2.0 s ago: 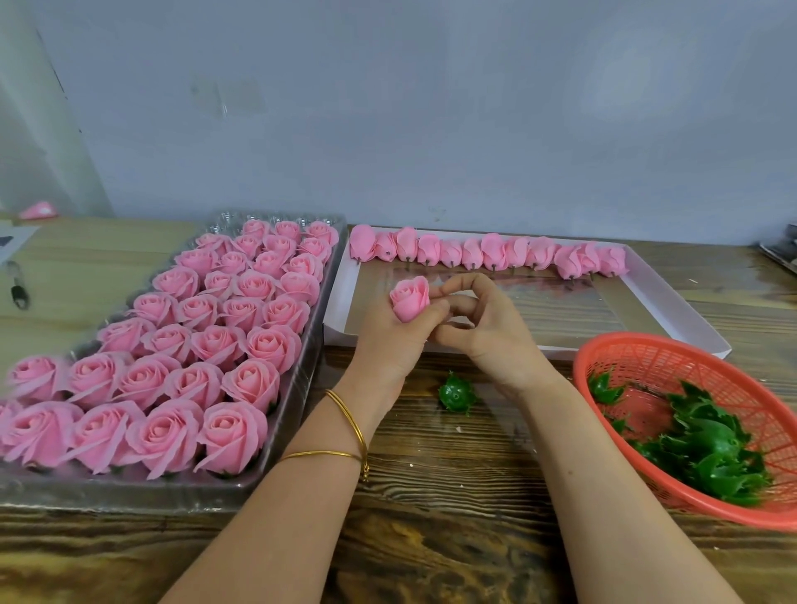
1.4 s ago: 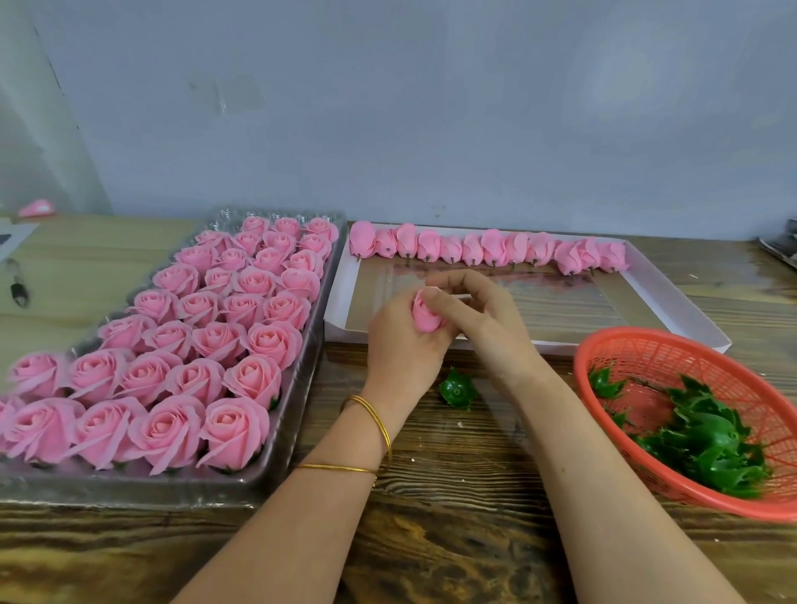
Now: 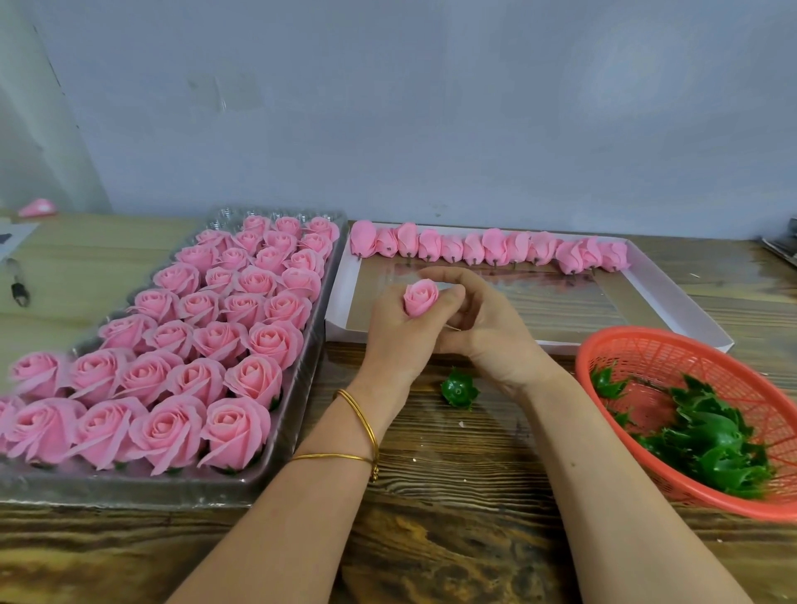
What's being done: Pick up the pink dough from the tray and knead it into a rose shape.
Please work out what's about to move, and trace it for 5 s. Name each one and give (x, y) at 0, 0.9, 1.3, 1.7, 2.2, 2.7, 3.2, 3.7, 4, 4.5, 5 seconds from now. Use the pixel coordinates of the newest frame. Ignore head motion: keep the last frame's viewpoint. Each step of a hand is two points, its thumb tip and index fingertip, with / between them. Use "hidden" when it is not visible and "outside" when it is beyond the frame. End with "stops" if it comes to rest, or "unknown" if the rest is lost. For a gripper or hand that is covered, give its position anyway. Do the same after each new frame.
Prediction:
left hand: (460, 290)/(467, 296) (462, 283)/(457, 301) (458, 279)/(460, 310) (453, 270)/(457, 303) (454, 278)/(454, 318) (449, 270)/(458, 307) (439, 265)/(450, 322) (456, 280)/(450, 313) (444, 266)/(448, 315) (450, 278)/(449, 306) (437, 266)/(452, 300)

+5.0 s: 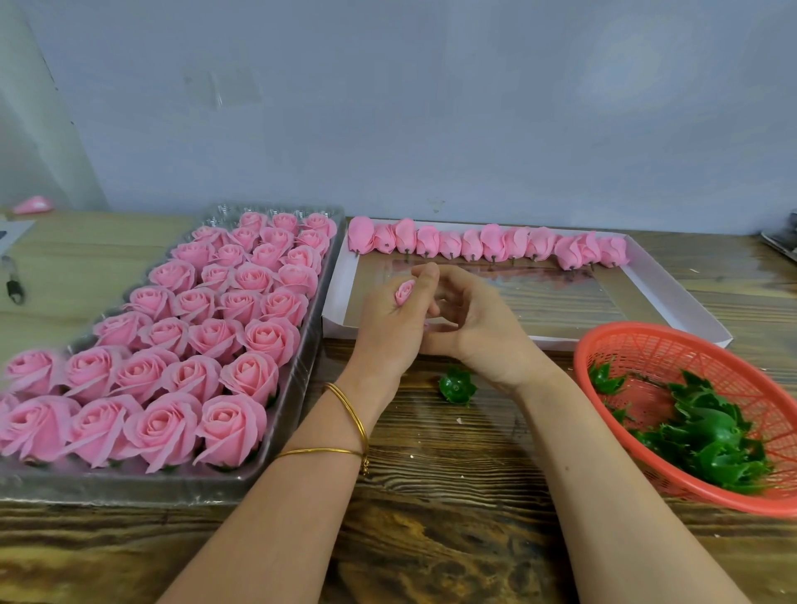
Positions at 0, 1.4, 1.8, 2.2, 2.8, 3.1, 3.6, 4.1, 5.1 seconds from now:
pink rose bud: (405, 294) (418, 312) (423, 312) (398, 293) (400, 293) (406, 297) (404, 294) stops
left hand: (435, 262)/(450, 296) (461, 287)/(468, 309) (463, 287)/(467, 311) (424, 263)/(446, 287) (439, 264)/(452, 283) (451, 278)/(448, 311) (439, 262)/(446, 312) (442, 262)/(445, 313) (433, 259)/(439, 311)
right hand: (406, 344)/(409, 280) (416, 301)/(416, 273) (419, 294)/(418, 279) (426, 321)/(418, 291) (404, 334)/(415, 278) (414, 330)/(408, 282) (404, 334)/(408, 282) (412, 332)/(409, 293) (413, 338)/(408, 293)

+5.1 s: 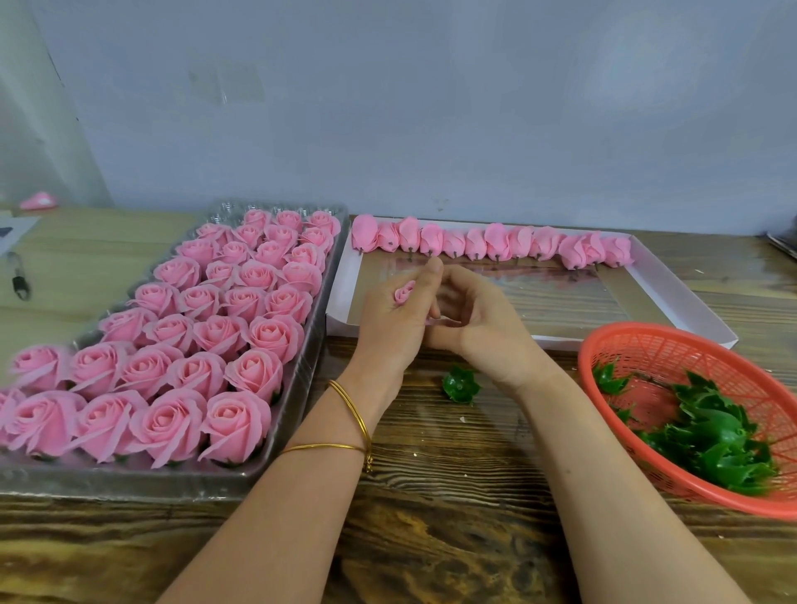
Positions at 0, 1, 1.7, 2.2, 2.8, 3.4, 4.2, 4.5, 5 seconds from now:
left hand: (438, 258)/(443, 309) (431, 258)/(442, 306) (442, 263)/(452, 306) (441, 263)/(452, 292) (430, 259)/(436, 311) (447, 271)/(449, 304) (445, 262)/(449, 296) (448, 268)/(451, 306) (439, 257)/(445, 312)
right hand: (416, 337)/(412, 292) (407, 334)/(413, 284) (413, 326)/(412, 279) (410, 331)/(413, 279) (405, 334)/(408, 285) (417, 326)/(413, 279) (412, 325)/(415, 274) (416, 327)/(412, 276) (409, 331)/(414, 282)

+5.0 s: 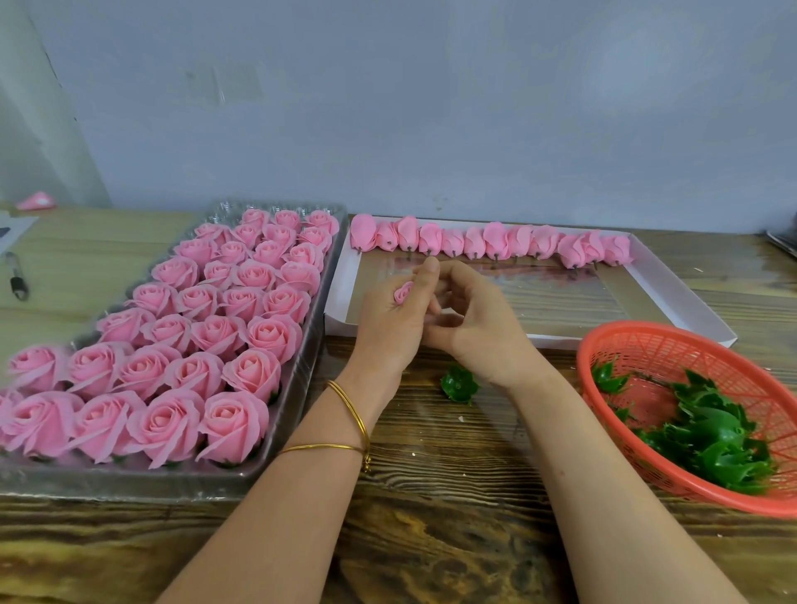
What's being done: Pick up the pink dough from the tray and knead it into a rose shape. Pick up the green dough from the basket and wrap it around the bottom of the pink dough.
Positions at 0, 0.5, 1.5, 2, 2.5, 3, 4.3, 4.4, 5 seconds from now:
pink rose bud: (402, 294) (405, 293) (418, 311) (416, 311) (386, 295) (387, 296) (373, 292) (372, 291) (391, 305)
green flower calyx: (458, 384) (458, 384) (458, 384) (458, 384) (458, 384) (458, 384) (418, 336) (422, 328) (434, 322)
left hand: (437, 256)/(443, 312) (440, 266)/(456, 288) (454, 284)/(457, 315) (444, 282)/(454, 310) (403, 258)/(400, 309) (404, 261)/(402, 302) (382, 255)/(406, 298) (380, 256)/(406, 296) (374, 249)/(397, 291)
right hand: (407, 330)/(412, 281) (421, 321)/(418, 273) (416, 296)/(412, 279) (419, 292)/(417, 287) (440, 349)/(424, 336) (417, 368)/(424, 359) (400, 365)/(406, 338) (401, 351)/(410, 327) (417, 335)/(420, 278)

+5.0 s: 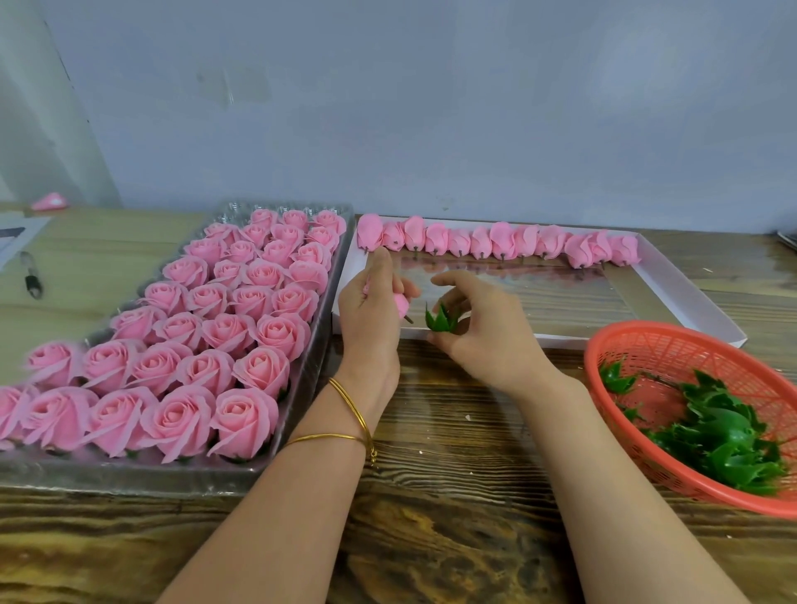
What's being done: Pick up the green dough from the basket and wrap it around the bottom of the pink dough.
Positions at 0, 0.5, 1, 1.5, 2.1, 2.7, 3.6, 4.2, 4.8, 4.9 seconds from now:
green flower calyx: (441, 321) (429, 327) (419, 321) (423, 322) (413, 313) (411, 314) (412, 315) (416, 316) (410, 312) (411, 312)
right hand: (424, 334)/(427, 278) (431, 343)/(414, 279) (409, 338)/(412, 282) (413, 340)/(410, 284) (425, 325)/(409, 290) (405, 336)/(409, 301) (396, 337)/(408, 304) (398, 335)/(410, 305) (395, 331)/(406, 304) (393, 331)/(407, 302)

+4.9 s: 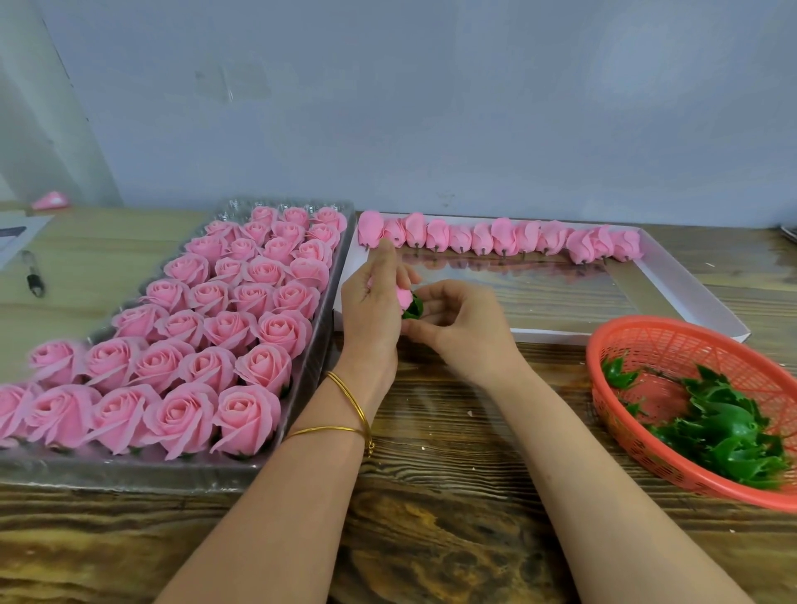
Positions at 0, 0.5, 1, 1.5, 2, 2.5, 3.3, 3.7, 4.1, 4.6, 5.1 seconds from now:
left hand: (385, 239)/(408, 286) (385, 239)/(408, 286) (387, 239)/(409, 284) (393, 241)/(422, 281) (394, 242)/(431, 277) (393, 241)/(430, 275) (409, 246)/(442, 273) (407, 245)/(425, 296) (404, 248)/(415, 297) (409, 247)/(447, 267) (438, 262)/(457, 270)
right hand: (395, 327)/(408, 299) (404, 324)/(406, 298) (415, 317)/(401, 297) (406, 317)/(407, 296) (407, 319)/(412, 293) (413, 314)/(408, 296) (401, 329)/(421, 295) (401, 334)/(417, 291) (408, 325)/(401, 300) stops

